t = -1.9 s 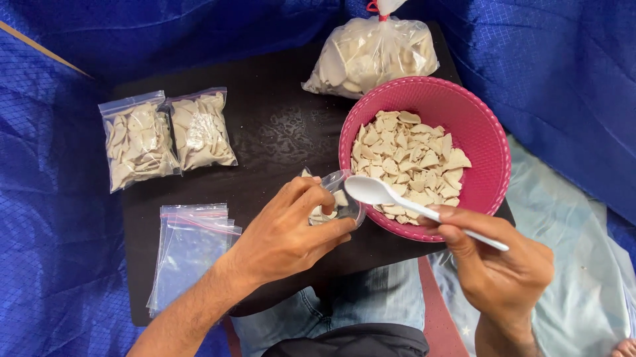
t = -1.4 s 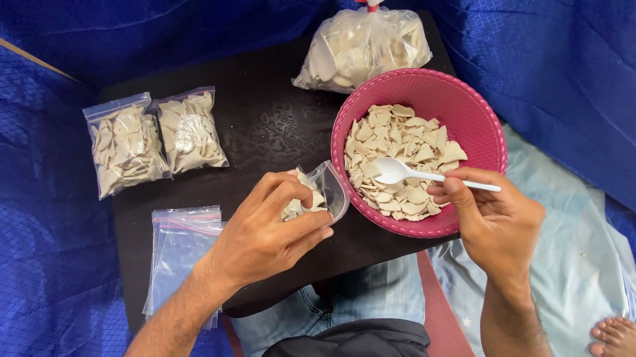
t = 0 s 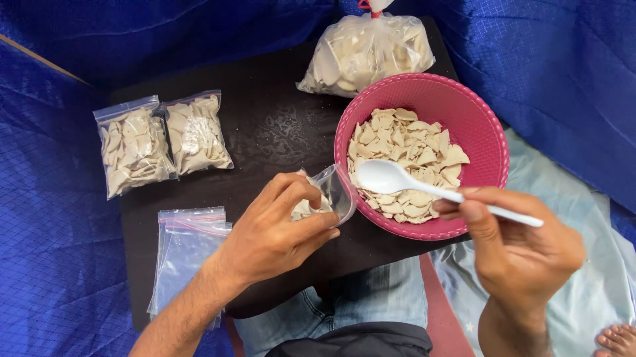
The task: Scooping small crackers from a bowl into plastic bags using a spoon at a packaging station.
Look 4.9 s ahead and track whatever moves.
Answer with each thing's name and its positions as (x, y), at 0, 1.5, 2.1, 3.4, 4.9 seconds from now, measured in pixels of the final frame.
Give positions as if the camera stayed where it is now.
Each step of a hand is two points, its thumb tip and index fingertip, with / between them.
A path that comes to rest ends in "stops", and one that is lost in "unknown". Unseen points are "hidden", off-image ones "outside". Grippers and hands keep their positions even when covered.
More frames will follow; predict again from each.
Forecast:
white plastic spoon: (437, 191) (477, 178) (451, 188) (451, 178) (430, 191)
right hand: (467, 195)/(471, 192) (506, 180)/(505, 173) (472, 189)/(469, 184) (478, 182)/(480, 176) (457, 202)/(461, 196)

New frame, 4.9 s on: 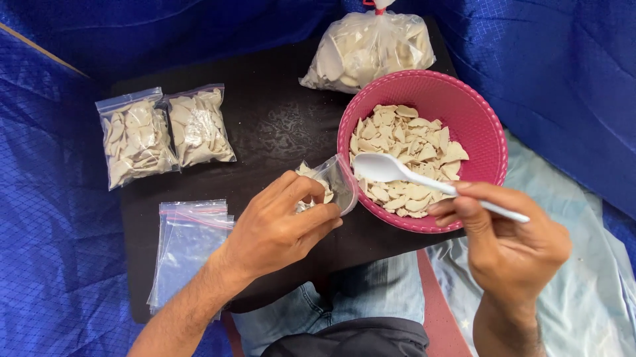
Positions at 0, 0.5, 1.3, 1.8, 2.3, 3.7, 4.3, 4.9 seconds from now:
white plastic spoon: (432, 183) (433, 183) (430, 192) (431, 192) (435, 198) (397, 201) (415, 187) (405, 204)
clear zip bag partly filled with crackers: (325, 189) (315, 181) (330, 190) (319, 184) (325, 186) (330, 192) (309, 189) (312, 192)
left hand: (341, 213)/(331, 214) (328, 210)/(319, 207) (348, 217)/(341, 214) (332, 213)/(325, 212) (339, 216)/(332, 213) (351, 218)/(338, 216) (309, 196)/(312, 190) (328, 207)/(321, 175)
right hand: (459, 194)/(463, 188) (456, 185)/(457, 179) (461, 202)/(461, 195) (456, 201)/(452, 195) (460, 204)/(454, 199) (423, 215)/(423, 209) (436, 195)/(435, 189) (425, 215)/(422, 207)

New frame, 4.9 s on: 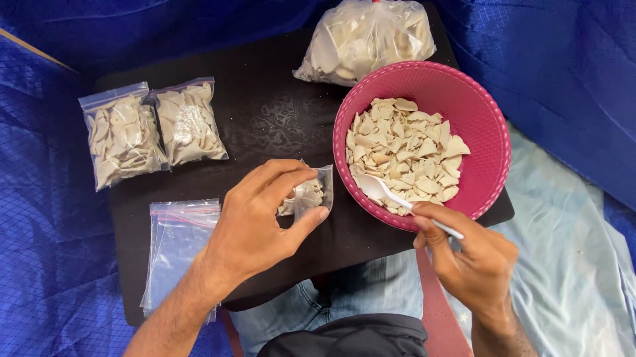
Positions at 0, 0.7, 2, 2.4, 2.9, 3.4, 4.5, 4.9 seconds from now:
white plastic spoon: (403, 203) (434, 198) (427, 197) (422, 194) (412, 198) (413, 198) (402, 184) (409, 191)
clear zip bag partly filled with crackers: (306, 192) (320, 195) (310, 189) (313, 189) (309, 190) (312, 190) (309, 197) (323, 201)
left hand: (322, 208)/(315, 174) (343, 228)/(329, 176) (324, 209)/(323, 168) (326, 214)/(323, 167) (326, 218)/(322, 168) (328, 219)/(325, 168) (300, 194)/(313, 179) (316, 189)/(321, 187)
right hand: (424, 215)/(421, 207) (474, 205)/(468, 202) (454, 203)/(451, 200) (444, 206)/(442, 198) (431, 212)/(427, 199) (433, 208)/(431, 201) (418, 195)/(417, 185) (432, 202)/(429, 196)

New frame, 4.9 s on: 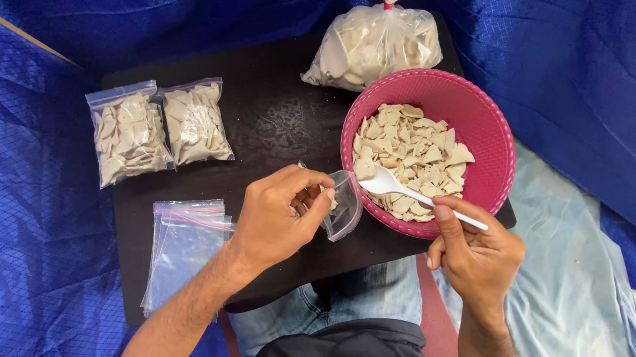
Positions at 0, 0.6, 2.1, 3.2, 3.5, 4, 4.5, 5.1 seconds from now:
white plastic spoon: (417, 196) (423, 176) (413, 211) (419, 205) stops
clear zip bag partly filled with crackers: (334, 203) (320, 195) (288, 207) (276, 138) (251, 139) (242, 148) (240, 163) (247, 158)
left hand: (327, 192)/(332, 190) (305, 182)/(326, 173) (274, 183)/(318, 176) (252, 187)/(244, 148) (220, 168)/(213, 125) (225, 178)/(219, 144) (219, 168)/(216, 143) (228, 183)/(227, 143)
right hand: (442, 208)/(438, 202) (441, 190)/(440, 179) (412, 237)/(415, 229) (261, 190)/(274, 146) (237, 178)/(246, 148) (251, 163)/(251, 153) (240, 185)/(246, 166) (248, 178)/(257, 182)

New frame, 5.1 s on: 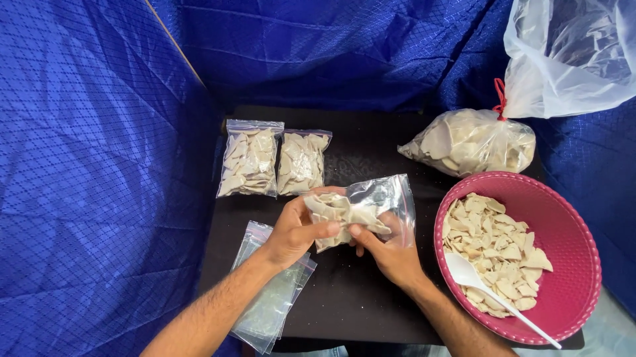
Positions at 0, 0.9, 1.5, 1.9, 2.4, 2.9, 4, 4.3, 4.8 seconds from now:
clear zip bag partly filled with crackers: (358, 211) (355, 203) (353, 198) (357, 200) (357, 201) (359, 200) (370, 212) (377, 212) (370, 208)
left hand: (342, 231)/(343, 194) (338, 218)/(339, 197) (332, 220)/(329, 193) (339, 218)/(336, 188) (323, 212)/(327, 199) (331, 208)/(328, 182) (348, 220)/(344, 198) (356, 242)/(350, 200) (351, 229)/(346, 196)
right hand: (351, 228)/(354, 233) (359, 229)/(372, 191) (391, 216)/(381, 208) (385, 213)/(377, 214) (385, 216)/(376, 215) (381, 213)/(378, 211) (347, 234)/(355, 204) (365, 218)/(363, 208) (361, 224)/(359, 213)

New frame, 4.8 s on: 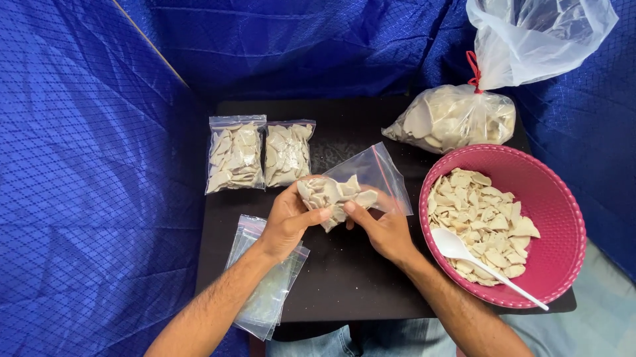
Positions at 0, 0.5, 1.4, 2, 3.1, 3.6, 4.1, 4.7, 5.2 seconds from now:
left hand: (334, 212)/(328, 181) (341, 223)/(332, 191) (328, 203)/(319, 177) (331, 207)/(325, 178) (336, 219)/(326, 179) (336, 220)/(328, 185) (332, 216)/(326, 177) (329, 206)/(326, 181) (319, 203)/(316, 179)
right hand: (344, 206)/(343, 196) (341, 208)/(346, 198) (340, 206)/(356, 173) (353, 200)/(364, 179) (352, 202)/(356, 182) (356, 201)/(364, 181) (354, 206)/(366, 179) (345, 212)/(356, 179) (343, 209)/(355, 176)

